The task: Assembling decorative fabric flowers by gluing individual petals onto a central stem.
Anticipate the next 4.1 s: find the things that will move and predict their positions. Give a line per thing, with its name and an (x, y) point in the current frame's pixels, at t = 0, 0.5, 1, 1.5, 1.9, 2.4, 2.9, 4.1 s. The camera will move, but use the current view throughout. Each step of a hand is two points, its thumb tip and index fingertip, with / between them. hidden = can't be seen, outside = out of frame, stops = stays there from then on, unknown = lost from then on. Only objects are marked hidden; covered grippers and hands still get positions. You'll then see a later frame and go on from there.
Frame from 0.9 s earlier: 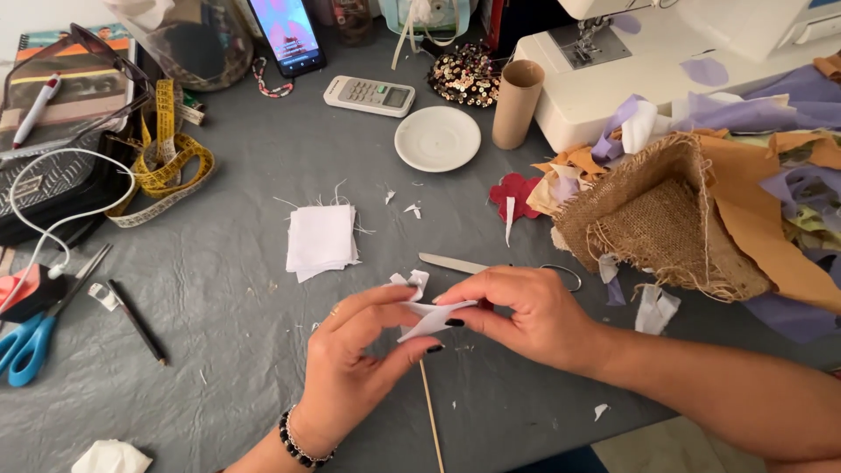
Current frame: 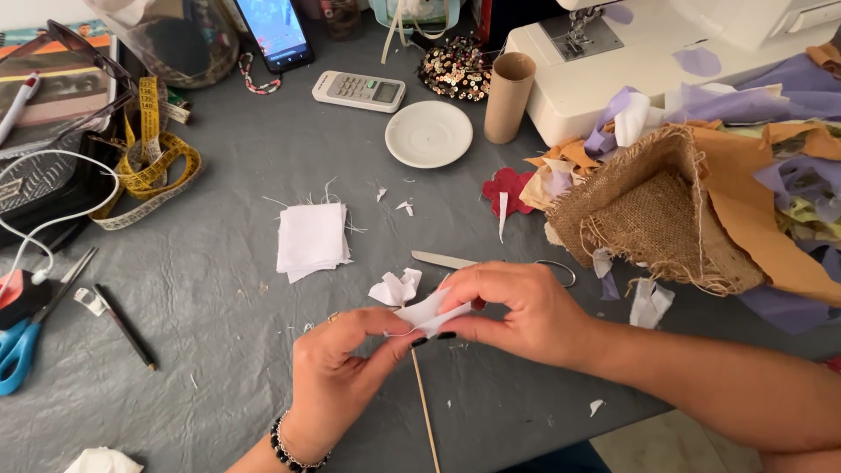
small white fabric square: (431, 314) (429, 311) (433, 308) (440, 326) (437, 333) (422, 307) (428, 333) (430, 338)
left hand: (414, 338)/(405, 332) (406, 333)/(400, 329) (405, 327)/(387, 295) (417, 343)/(427, 319) (415, 346)/(426, 333) (413, 328)/(418, 307) (398, 332)/(426, 326) (420, 340)/(410, 336)
right hand: (446, 329)/(443, 306) (447, 319)/(455, 306) (448, 317)/(453, 274) (444, 331)/(439, 300) (447, 335)/(439, 298) (441, 321)/(439, 289) (445, 309)/(442, 307) (442, 321)/(434, 308)

